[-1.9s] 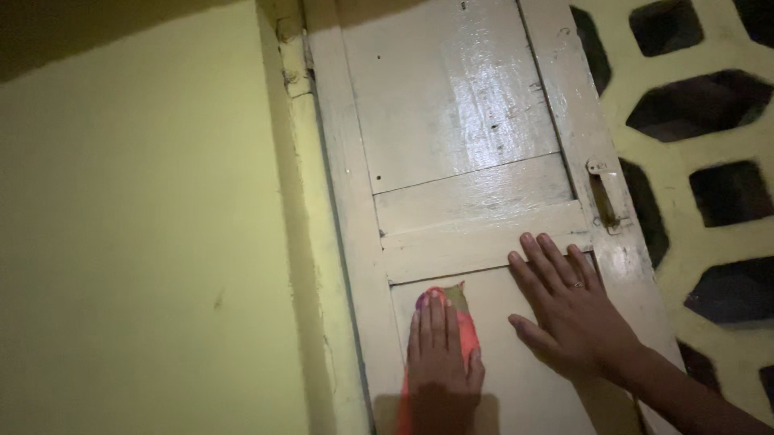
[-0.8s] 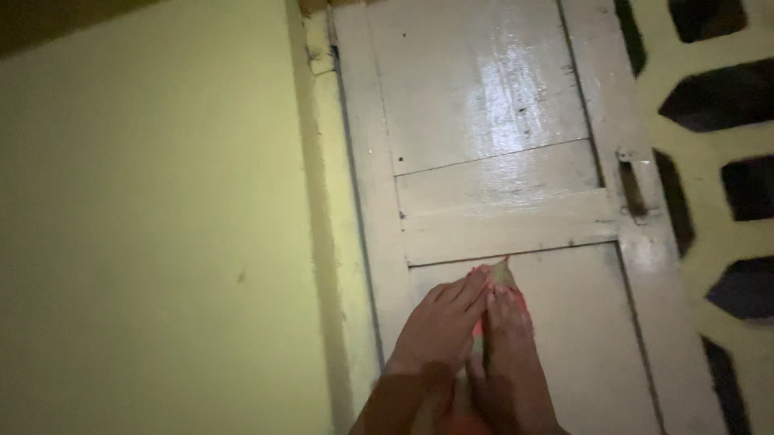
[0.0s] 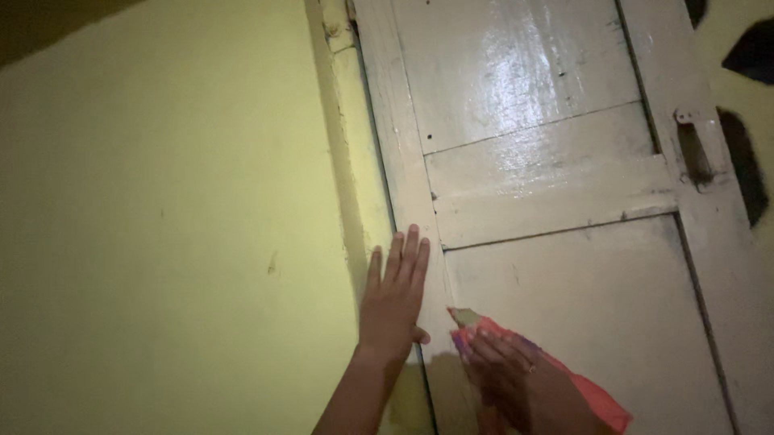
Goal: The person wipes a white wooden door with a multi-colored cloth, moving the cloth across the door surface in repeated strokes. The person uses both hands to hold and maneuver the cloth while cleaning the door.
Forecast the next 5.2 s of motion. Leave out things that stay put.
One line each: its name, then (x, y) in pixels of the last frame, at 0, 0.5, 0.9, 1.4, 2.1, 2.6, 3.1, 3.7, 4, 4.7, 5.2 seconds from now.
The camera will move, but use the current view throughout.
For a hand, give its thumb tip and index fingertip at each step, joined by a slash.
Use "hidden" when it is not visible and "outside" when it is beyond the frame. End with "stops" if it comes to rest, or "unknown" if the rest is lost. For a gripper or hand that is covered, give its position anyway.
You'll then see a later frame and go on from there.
orange multi-colored cloth: (532, 375) (523, 293) (495, 306) (513, 302) (489, 278) (494, 303) (479, 286) (510, 376) (458, 310) (500, 319) (598, 327)
left hand: (423, 345)/(422, 240) (433, 323)/(429, 239) (437, 288)/(413, 227) (436, 322)/(440, 254) (435, 323)/(442, 270) (433, 324)/(439, 268) (433, 318)/(434, 266) (437, 306)/(433, 266) (433, 307)/(430, 264) (427, 313)/(432, 269) (433, 319)/(437, 276)
right hand: (483, 387)/(464, 344) (476, 311)/(441, 260) (449, 301)/(423, 262) (467, 299)/(433, 268) (439, 274)/(427, 230) (439, 315)/(421, 280) (433, 282)/(408, 248) (451, 378)/(425, 354) (412, 314)/(401, 275) (459, 308)/(445, 270) (556, 292)/(558, 247)

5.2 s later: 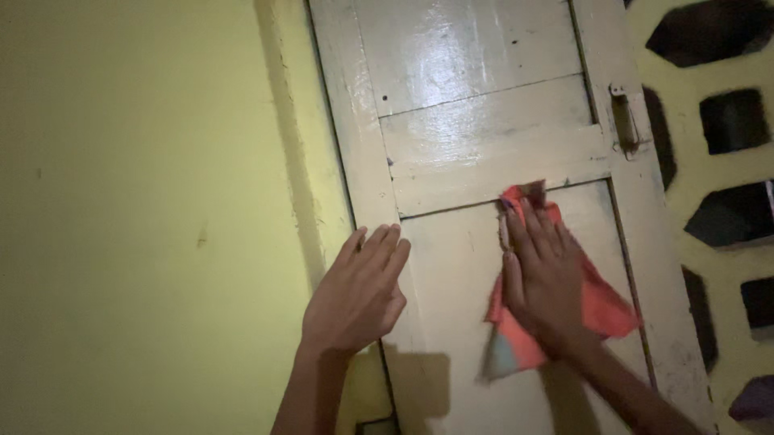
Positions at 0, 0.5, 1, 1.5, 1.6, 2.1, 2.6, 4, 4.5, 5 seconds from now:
orange multi-colored cloth: (550, 284) (462, 296) (521, 285) (628, 270) (634, 283) (654, 276) (683, 312) (674, 278) (674, 260) (655, 273)
left hand: (394, 289)/(398, 243) (393, 289)/(399, 239) (392, 293)/(399, 246) (398, 300)/(409, 248) (398, 298)/(408, 253) (412, 302)/(427, 258) (526, 310)/(545, 202) (504, 264)/(548, 198) (520, 256)/(550, 195) (513, 263)/(545, 198)
right hand: (512, 254)/(514, 210) (414, 272)/(410, 233) (476, 266)/(455, 224) (573, 251)/(584, 197) (579, 260)/(594, 211) (588, 243)/(604, 194) (598, 297)/(618, 245) (612, 255)/(651, 195) (618, 256)/(639, 175) (597, 243)/(642, 184)

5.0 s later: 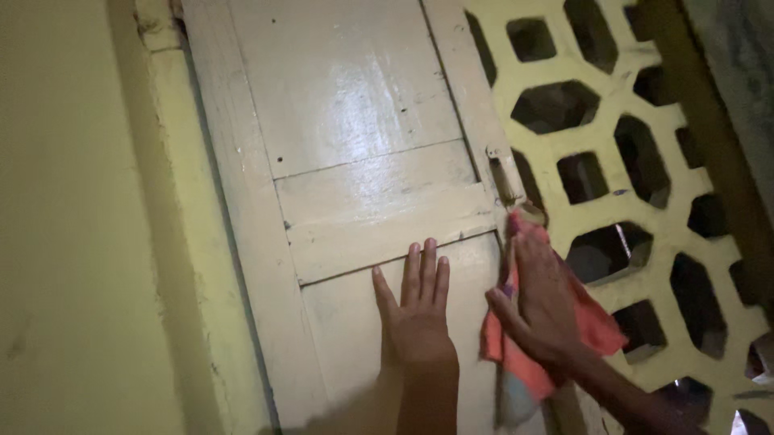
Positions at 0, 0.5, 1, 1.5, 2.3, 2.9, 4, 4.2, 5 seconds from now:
orange multi-colored cloth: (542, 317) (539, 323) (540, 340) (528, 315) (520, 315) (588, 382) (493, 335) (523, 365) (410, 347)
left hand: (421, 318)/(443, 252) (437, 318)/(443, 254) (436, 321)/(443, 255) (453, 318)/(445, 257) (421, 326)/(440, 251) (449, 329)/(456, 257) outside/(349, 389) outside/(330, 395) outside/(282, 389)
right hand: (492, 292)/(521, 235) (493, 302)/(489, 257) (497, 305)/(533, 261) (495, 264)/(542, 227) (468, 307)/(459, 255) (526, 379)/(532, 327) (424, 314)/(465, 256) (460, 354)/(470, 296) (325, 348)/(382, 265)

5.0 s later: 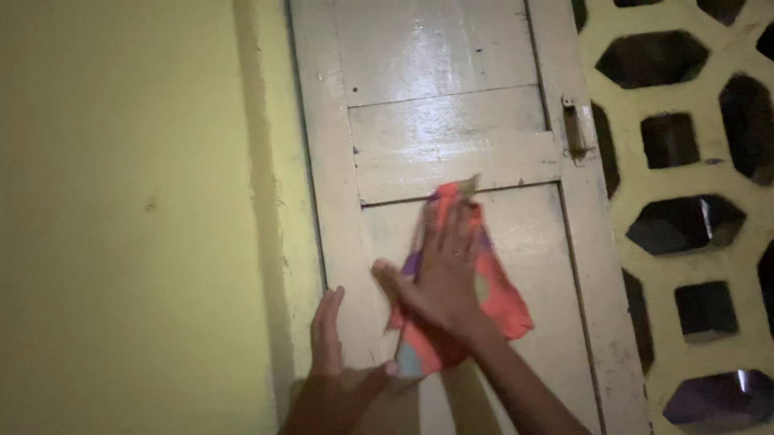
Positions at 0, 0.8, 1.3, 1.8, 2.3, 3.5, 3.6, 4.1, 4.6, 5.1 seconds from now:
orange multi-colored cloth: (457, 280) (478, 288) (576, 275) (577, 329) (600, 377) outside outside outside outside outside
left hand: (389, 369)/(337, 296) (396, 365)/(353, 299) (409, 361)/(370, 297) (471, 380)/(443, 308) (459, 418)/(445, 341) (551, 420)/(577, 381) (549, 429)/(577, 389) outside/(575, 406) outside/(580, 400) (541, 427)/(581, 397)
right hand: (378, 267)/(441, 202) (428, 267)/(421, 218) (509, 248)/(539, 190) (528, 296)/(546, 245) (553, 336)/(554, 287) outside outside outside outside outside

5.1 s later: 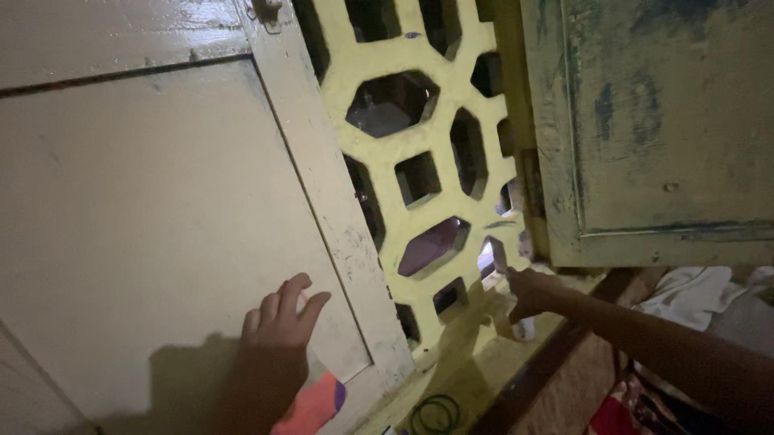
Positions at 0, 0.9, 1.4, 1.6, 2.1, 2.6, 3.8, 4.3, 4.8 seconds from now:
orange multi-colored cloth: (311, 402) (282, 282) (321, 212) (340, 253) (387, 250) (369, 244) (321, 160) (318, 162) (307, 159)
small white bottle with blue cap: (521, 324) (503, 306) (503, 306) (503, 306) (503, 306) (503, 306) (503, 306) hidden hidden
left hand: (288, 337)/(322, 293) (274, 246)/(254, 215) (308, 248)/(273, 189) (294, 310)/(273, 231) (302, 347)/(284, 245) (302, 345)/(283, 246) (304, 351)/(281, 259) (211, 290)/(141, 184) (188, 318)/(97, 211)
right hand: (513, 320)/(514, 281) (257, 246)/(251, 210) (317, 204)/(305, 175) (340, 258)/(318, 216) (360, 271)/(339, 249) (355, 270)/(322, 245) (278, 182)/(292, 113) (269, 200)/(273, 127) (246, 185)/(262, 103)

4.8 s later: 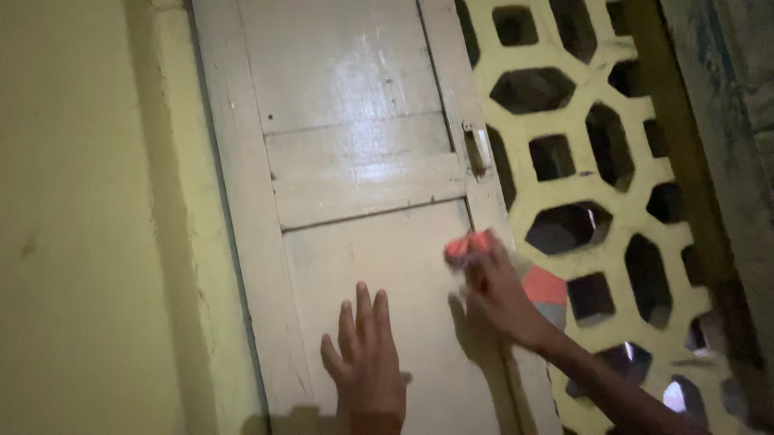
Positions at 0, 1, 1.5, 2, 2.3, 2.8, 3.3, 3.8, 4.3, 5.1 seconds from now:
orange multi-colored cloth: (508, 273) (505, 233) (494, 236) (465, 256) (454, 270) (462, 254) (487, 212) (513, 253) (475, 221) (392, 231)
left hand: (408, 382)/(377, 293) (407, 384)/(382, 294) (406, 384)/(378, 298) (409, 382)/(380, 298) (411, 381)/(384, 293) (411, 380)/(382, 297) (409, 383)/(383, 299) (410, 379)/(382, 297) (409, 381)/(381, 298) (387, 359)/(374, 301)
right hand: (461, 287)/(477, 230) (460, 267)/(442, 245) (450, 238)/(462, 200) (465, 245)/(460, 222) (426, 263)/(433, 234) (432, 266)/(431, 224) (458, 241)/(427, 218) (486, 272)/(498, 232) (446, 261)/(456, 203) (400, 272)/(354, 243)

